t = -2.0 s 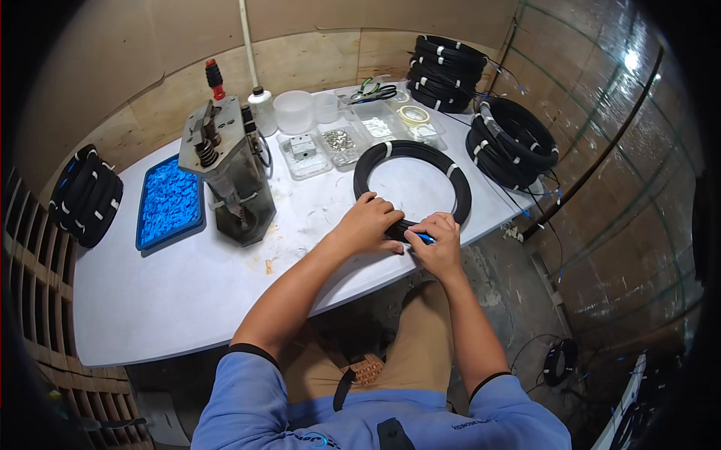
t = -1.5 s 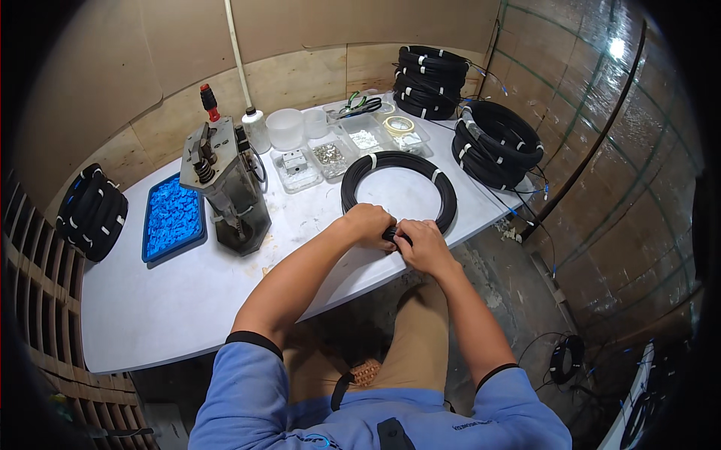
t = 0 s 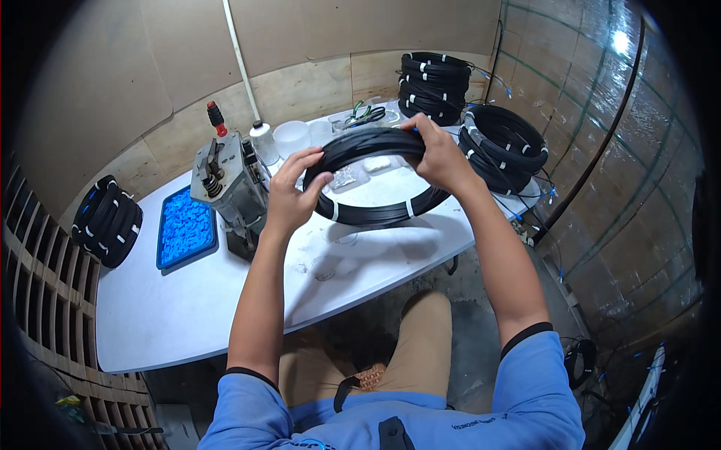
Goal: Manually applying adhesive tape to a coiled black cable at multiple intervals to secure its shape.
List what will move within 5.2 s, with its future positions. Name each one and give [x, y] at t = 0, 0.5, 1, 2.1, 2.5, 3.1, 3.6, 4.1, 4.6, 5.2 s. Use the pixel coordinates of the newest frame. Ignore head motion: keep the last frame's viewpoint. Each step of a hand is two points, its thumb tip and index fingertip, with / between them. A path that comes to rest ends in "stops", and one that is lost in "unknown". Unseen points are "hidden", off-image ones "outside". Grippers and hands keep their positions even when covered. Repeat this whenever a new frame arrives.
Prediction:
left hand: [330, 176]/[322, 157] [346, 173]/[350, 161] [349, 149]/[341, 110] [363, 140]/[369, 120] [352, 144]/[355, 128] [365, 140]/[366, 129] [347, 153]/[345, 136] [361, 142]/[365, 128] [349, 141]/[360, 121] [332, 159]/[340, 125]
right hand: [408, 153]/[406, 126] [397, 139]/[396, 101] [402, 146]/[392, 120] [393, 145]/[379, 117] [382, 148]/[372, 127] [402, 146]/[392, 123] [391, 146]/[380, 131] [395, 148]/[383, 128] [388, 143]/[381, 123] [400, 144]/[392, 124]

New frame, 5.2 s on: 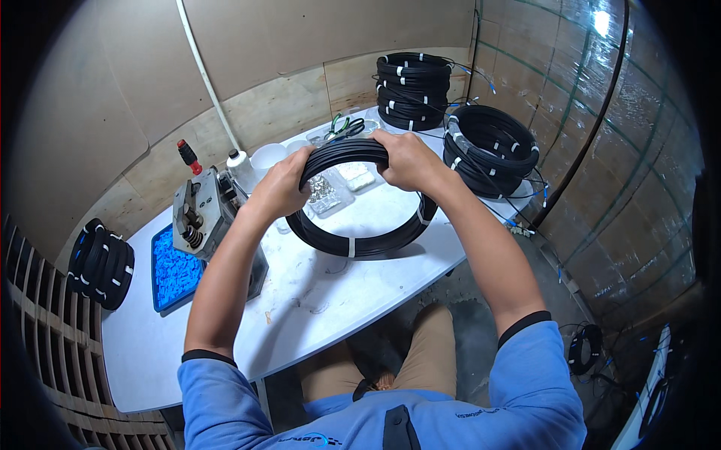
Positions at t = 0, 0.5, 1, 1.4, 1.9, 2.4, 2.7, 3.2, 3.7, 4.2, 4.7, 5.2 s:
black cable coil: [360, 198] [359, 200] [362, 217] [367, 213] [360, 204] [362, 209] [366, 215] [362, 215] [361, 214] [359, 212] stops
white adhesive tape roll: hidden hidden [378, 138] [384, 146] [378, 134] [384, 157] [385, 162] [373, 165] [377, 163] [372, 163] stops
left hand: [312, 188]/[316, 151] [340, 167]/[341, 153] [335, 212]/[336, 197] [341, 216]/[341, 204] [340, 192]/[350, 170] [347, 193]/[357, 167] [357, 204]/[371, 173] [349, 201]/[364, 172] [345, 202]/[358, 172] [345, 198]/[358, 170] stops
right hand: [383, 163]/[372, 143] [377, 172]/[371, 152] [400, 149]/[395, 134] [393, 156]/[390, 154] [392, 128]/[385, 132] [397, 165]/[386, 159] [379, 171]/[370, 164] [383, 173]/[376, 163] [388, 173]/[377, 165] [388, 171]/[377, 160] [389, 167]/[377, 158] [388, 167]/[382, 154]

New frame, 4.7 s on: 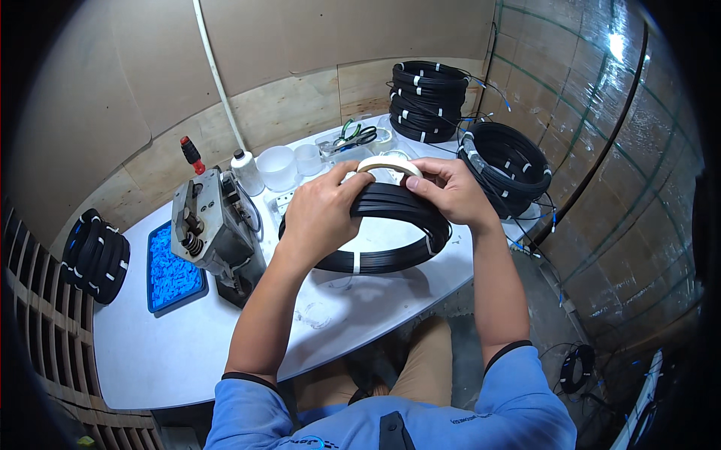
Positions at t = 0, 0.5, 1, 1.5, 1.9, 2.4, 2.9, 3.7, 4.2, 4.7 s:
white adhesive tape roll: [389, 174] [385, 178] [383, 176] [386, 177] [396, 182] [391, 186] [388, 185] [394, 187] [391, 187] [395, 192]
left hand: [351, 211]/[367, 184] [351, 213]/[372, 182] [346, 213]/[370, 179] [349, 212]/[378, 178] [351, 217]/[377, 182] [357, 217]/[380, 191] [350, 225]/[375, 195] [349, 221]/[372, 190] [352, 220]/[371, 190] [355, 225]/[379, 199]
right hand: [406, 188]/[394, 176] [406, 187]/[398, 172] [402, 189]/[396, 173] [402, 191]/[396, 175] [388, 197]/[387, 172] [390, 194]/[382, 172] [407, 201]/[395, 180] [393, 206]/[391, 179] [405, 200]/[409, 172] [402, 200]/[411, 191]

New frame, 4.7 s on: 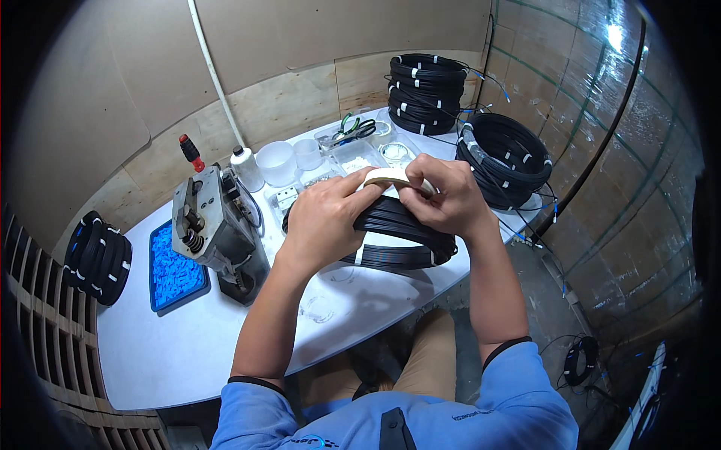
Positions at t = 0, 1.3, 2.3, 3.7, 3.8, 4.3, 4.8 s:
white adhesive tape roll: [397, 183] [391, 181] [395, 182] [425, 171] [425, 173] [430, 177] [430, 183]
left hand: [356, 217]/[381, 191] [344, 216]/[375, 181] [350, 216]/[377, 184] [362, 211]/[386, 165] [363, 207]/[386, 169] [366, 213]/[386, 183] [367, 214]/[385, 187]
right hand: [404, 191]/[412, 182] [425, 171]/[425, 169] [427, 173]/[428, 168] [401, 150]/[400, 162] [399, 151]/[397, 162] [404, 152]/[405, 159] [401, 156]/[400, 164]

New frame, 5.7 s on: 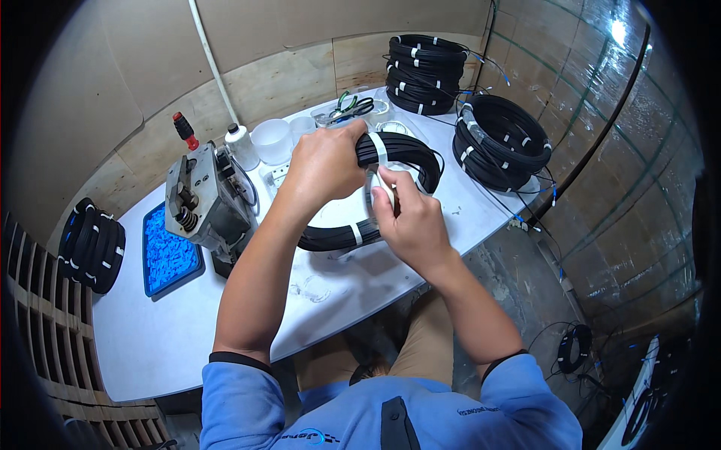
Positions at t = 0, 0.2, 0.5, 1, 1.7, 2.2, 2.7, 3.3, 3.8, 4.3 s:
white adhesive tape roll: [380, 197] [375, 199] [377, 199] [378, 207] [379, 218] [370, 214] [363, 209] [346, 196] [374, 205] hidden
left hand: [356, 166]/[356, 142] [359, 169]/[358, 143] [352, 168]/[352, 141] [354, 169]/[353, 141] [353, 165]/[355, 137] [353, 169]/[356, 142] [366, 172]/[350, 148] [360, 168]/[348, 153] [362, 180]/[360, 155] [367, 185]/[359, 169]
right hand: [377, 193]/[383, 180] [377, 187]/[387, 177] [383, 179]/[421, 148] [375, 186]/[405, 135] [381, 183]/[380, 184] [370, 179]/[368, 194] [361, 176]/[357, 176] [392, 204]/[398, 196] [370, 141]/[350, 142] [373, 158]/[341, 147]

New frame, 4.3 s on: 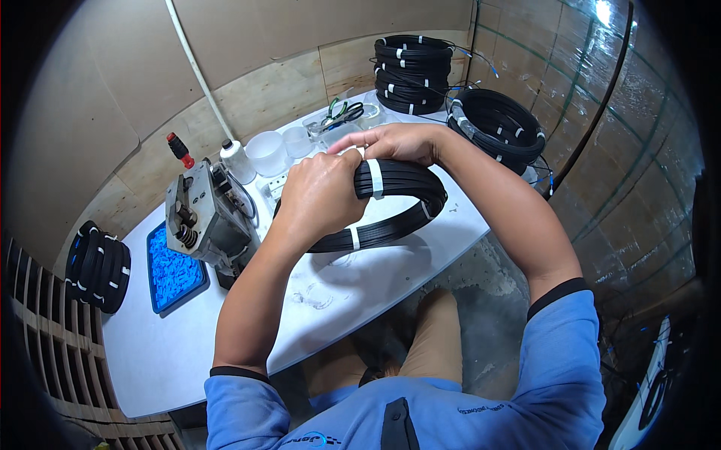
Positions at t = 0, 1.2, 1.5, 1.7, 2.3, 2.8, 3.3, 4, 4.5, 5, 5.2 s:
white adhesive tape roll: hidden [379, 204] [376, 212] [363, 213] [379, 235] [389, 233] [379, 213] [462, 152] [405, 129] [420, 170] [425, 176]
left hand: [358, 191]/[349, 176] [343, 178]/[344, 157] [349, 182]/[349, 158] [346, 182]/[345, 157] [351, 176]/[349, 156] [349, 176]/[350, 155] [353, 176]/[349, 153] [358, 181]/[344, 161] [319, 196]/[311, 170] [332, 182]/[330, 162] [341, 181]/[338, 161]
right hand: [362, 164]/[330, 156] [371, 274]/[374, 251] [396, 192]/[386, 196] [379, 204]/[379, 195] [374, 201]/[371, 208] [376, 185]/[368, 206] [360, 191]/[365, 205] [427, 176]/[450, 130] [404, 169]/[400, 141] [407, 205]/[406, 178] [414, 209]/[411, 183]

